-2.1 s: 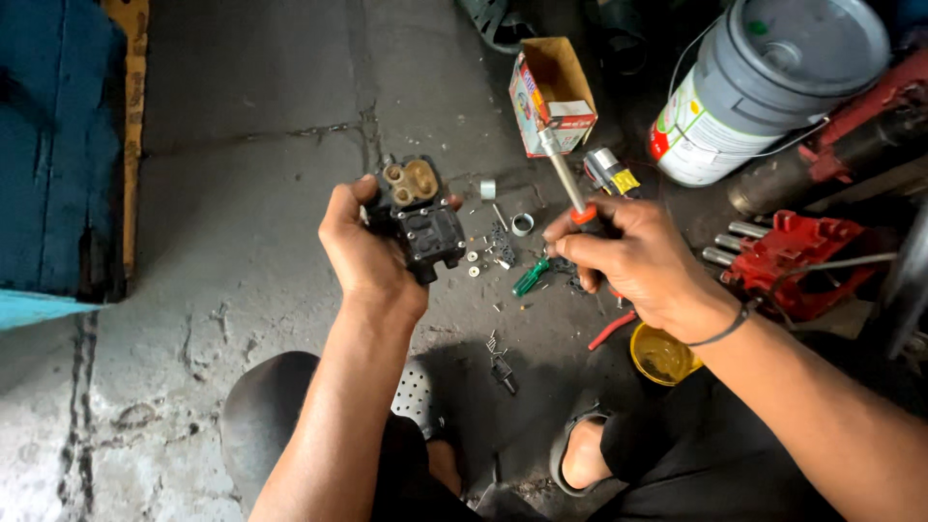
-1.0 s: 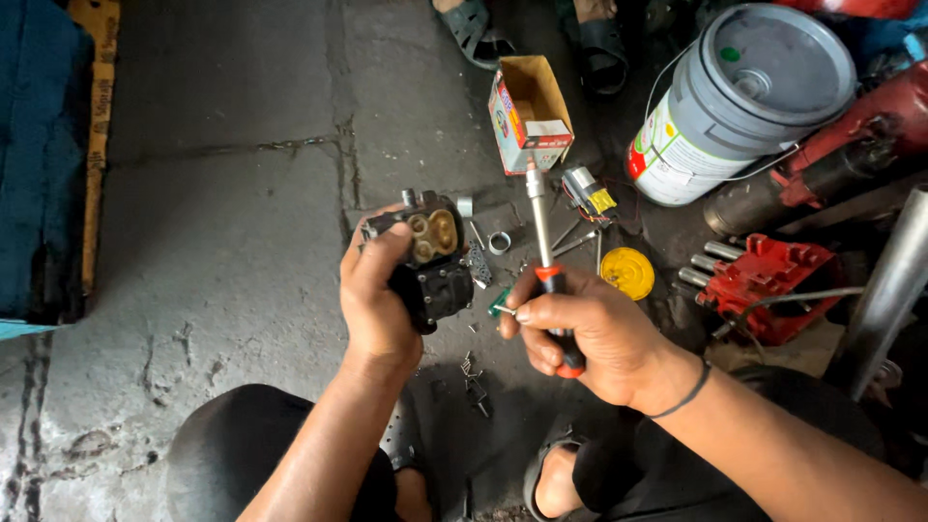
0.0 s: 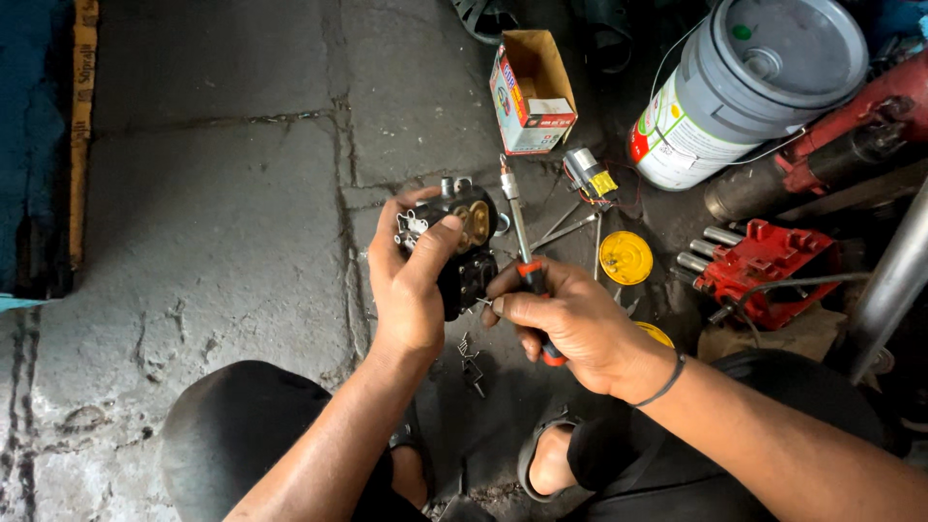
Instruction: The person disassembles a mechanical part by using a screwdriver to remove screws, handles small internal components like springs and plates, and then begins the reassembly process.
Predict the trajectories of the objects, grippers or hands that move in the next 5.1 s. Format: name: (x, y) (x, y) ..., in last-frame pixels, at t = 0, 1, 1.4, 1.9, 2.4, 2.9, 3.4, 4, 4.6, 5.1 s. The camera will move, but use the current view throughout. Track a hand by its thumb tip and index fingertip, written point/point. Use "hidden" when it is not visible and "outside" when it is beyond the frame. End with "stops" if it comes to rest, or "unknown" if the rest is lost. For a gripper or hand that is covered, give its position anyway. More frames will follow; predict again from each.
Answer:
black mechanical housing with brass gears: (455, 246) (377, 221) (330, 218) (347, 219) (346, 219) (351, 216) (350, 215) (349, 215) (341, 217) (341, 215)
red and black handled screwdriver: (528, 262) (522, 253) (503, 270) (501, 274) (498, 275) (494, 289) (493, 279) (491, 275) (489, 276) (484, 269)
small silver screw: (484, 302) hidden hidden (382, 260) (380, 264) (386, 270) (383, 268) (378, 266) (370, 267) (369, 268)
left hand: (450, 225)/(445, 197) (341, 181)/(354, 182) (284, 178)/(294, 178) (313, 181)/(319, 176) (323, 185)/(325, 177) (355, 190)/(333, 171) (352, 191)/(326, 171) (340, 187)/(324, 171) (325, 186)/(317, 176) (332, 186)/(315, 174)
right hand: (503, 302)/(499, 295) (518, 303)/(511, 265) (547, 294)/(532, 259) (541, 297)/(530, 267) (537, 293)/(522, 269) (526, 313)/(516, 275) (525, 297)/(523, 262) (522, 295)/(527, 260) (525, 291)/(519, 252) (534, 286)/(530, 245)

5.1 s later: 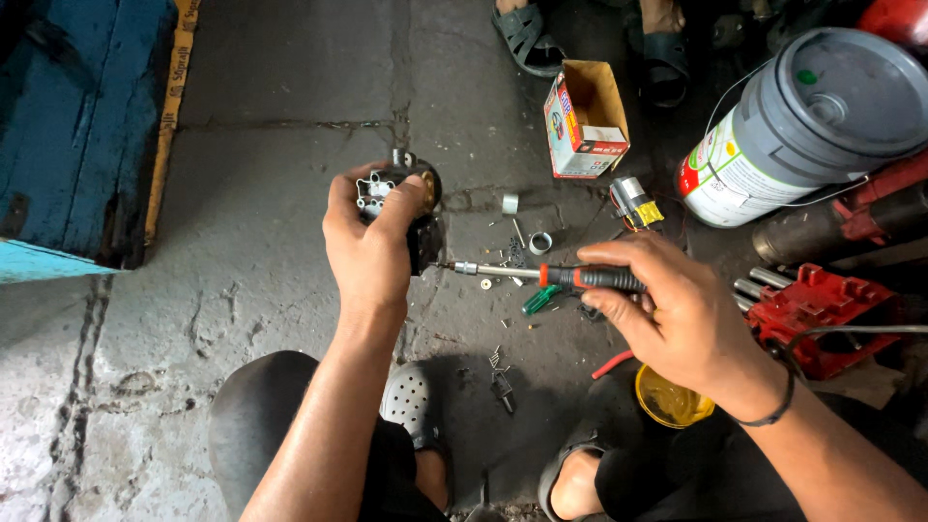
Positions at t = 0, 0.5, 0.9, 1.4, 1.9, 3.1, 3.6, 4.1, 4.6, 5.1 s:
black mechanical housing with brass gears: (412, 212) (413, 211) (410, 211) (412, 213) (415, 215) (413, 215) (418, 222) (418, 228) (425, 233) (420, 241)
small silver screw: (434, 264) (433, 262) (433, 262) (436, 263) (439, 265) (435, 264) (437, 264) (437, 268) (441, 278) (442, 281)
left hand: (409, 184)/(392, 172) (416, 180)/(392, 167) (408, 180)/(391, 170) (415, 185)/(395, 172) (417, 183)/(400, 172) (413, 185)/(398, 176) (406, 182)/(402, 184) (402, 178)/(404, 183) stops
right hand: (592, 297)/(592, 256) (592, 294)/(597, 257) (598, 283)/(587, 265) (586, 292)/(577, 274) (581, 304)/(589, 271) (615, 275)/(607, 272) (600, 292)/(620, 249) (599, 304)/(622, 263) (606, 279)/(596, 260) (597, 318)/(610, 277)

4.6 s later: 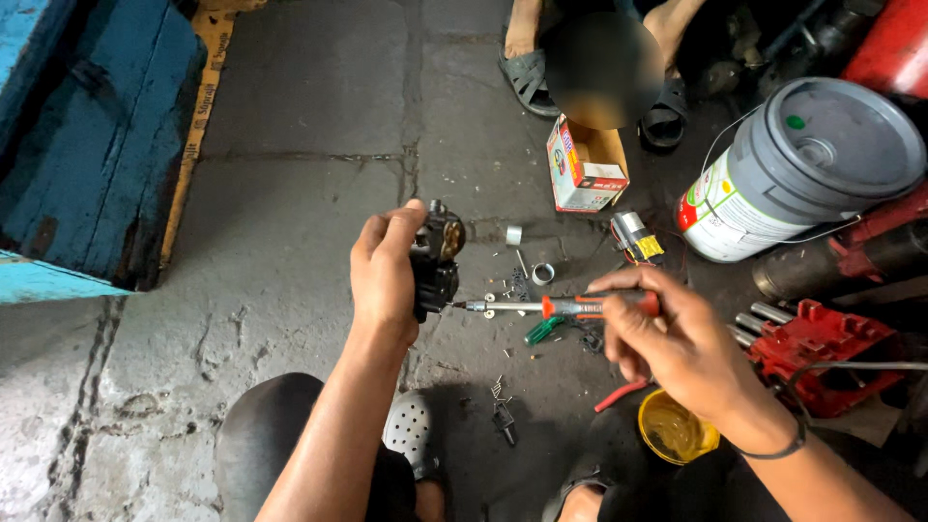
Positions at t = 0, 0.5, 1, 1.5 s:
left hand: (410, 204)/(423, 211) (429, 212)/(421, 216) (408, 205)/(422, 214) (409, 206)/(420, 209)
right hand: (607, 308)/(597, 289) (598, 345)/(610, 306) (601, 331)/(621, 291) (621, 302)/(590, 316)

